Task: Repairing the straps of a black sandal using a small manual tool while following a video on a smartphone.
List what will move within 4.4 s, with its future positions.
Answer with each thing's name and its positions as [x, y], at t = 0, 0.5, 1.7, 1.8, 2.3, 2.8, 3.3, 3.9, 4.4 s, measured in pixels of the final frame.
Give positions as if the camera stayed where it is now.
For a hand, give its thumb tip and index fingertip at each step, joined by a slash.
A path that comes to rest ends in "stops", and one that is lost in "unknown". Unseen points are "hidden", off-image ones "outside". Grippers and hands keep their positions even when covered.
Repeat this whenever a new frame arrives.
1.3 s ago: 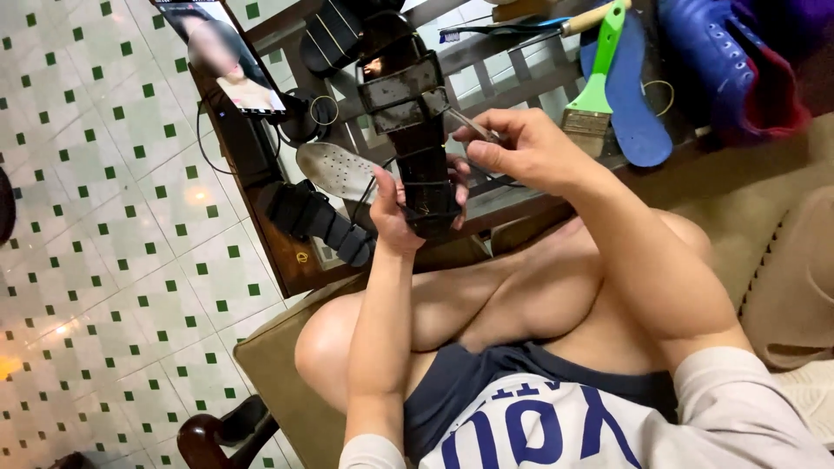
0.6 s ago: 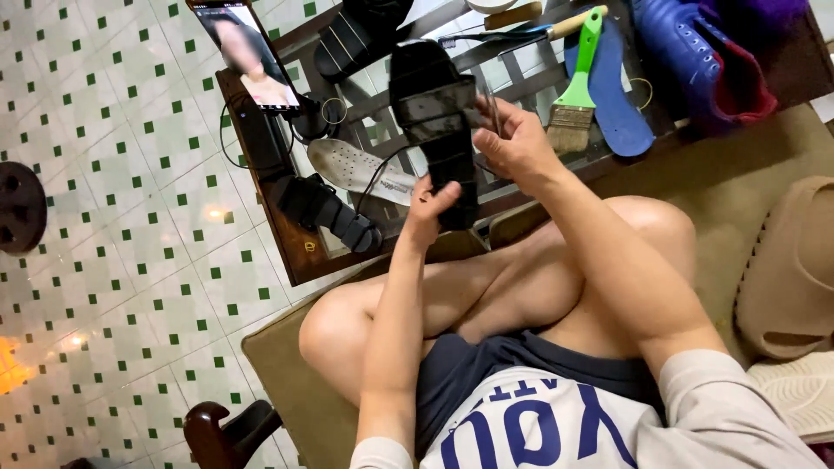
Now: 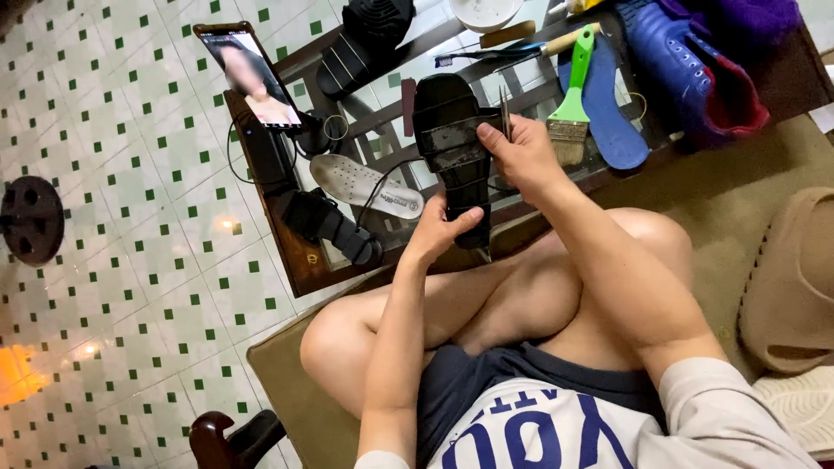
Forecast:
black sandal with yellow rubber bands: [456, 154] [425, 189] [480, 209] [468, 214] [388, 185] [406, 202] [321, 205] [290, 264] [339, 265]
metal tweezers: [504, 112] [502, 152] [504, 136] [494, 134] [455, 186] [504, 104] [518, 119] [510, 107] [405, 177]
thin black cord: [382, 180] [382, 180] [382, 180] [382, 180] [441, 163] [493, 134] [436, 163] [440, 178] [403, 213]
left hand: [477, 216]/[471, 193] [397, 173]/[429, 163] [468, 195]/[458, 186] [455, 195]/[443, 190] [375, 167]/[362, 164] [386, 187]/[379, 178] [291, 200]/[292, 187] [255, 256]/[268, 242] [307, 244]/[322, 247]
right hand: [484, 125]/[487, 142] [470, 153]/[457, 150] [477, 161]/[482, 154] [471, 158]/[477, 157] [482, 189]/[485, 186] [488, 129]/[479, 122] [498, 141]/[492, 148] [487, 118]/[484, 134] [402, 184]/[411, 204]

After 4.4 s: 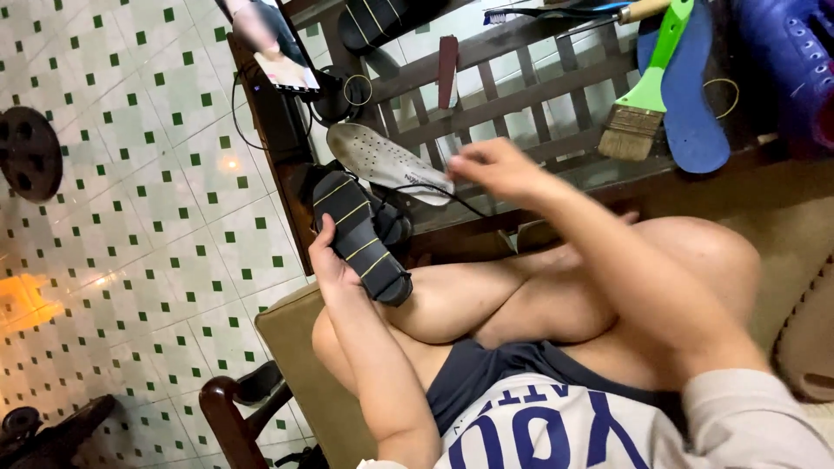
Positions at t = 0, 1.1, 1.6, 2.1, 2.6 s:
black sandal with yellow rubber bands: [361, 237] [469, 192] [445, 190] [426, 137] [408, 142]
metal tweezers: [452, 151] hidden hidden [521, 128] [510, 134]
left hand: [327, 212]/[343, 215] [445, 164]/[436, 161] [416, 161]/[410, 160] [389, 116]/[388, 112] [371, 147]/[363, 131]
right hand: [448, 160]/[455, 184] [498, 163]/[499, 179] [487, 158]/[496, 170] [530, 134]/[513, 143] [520, 135]/[509, 154]

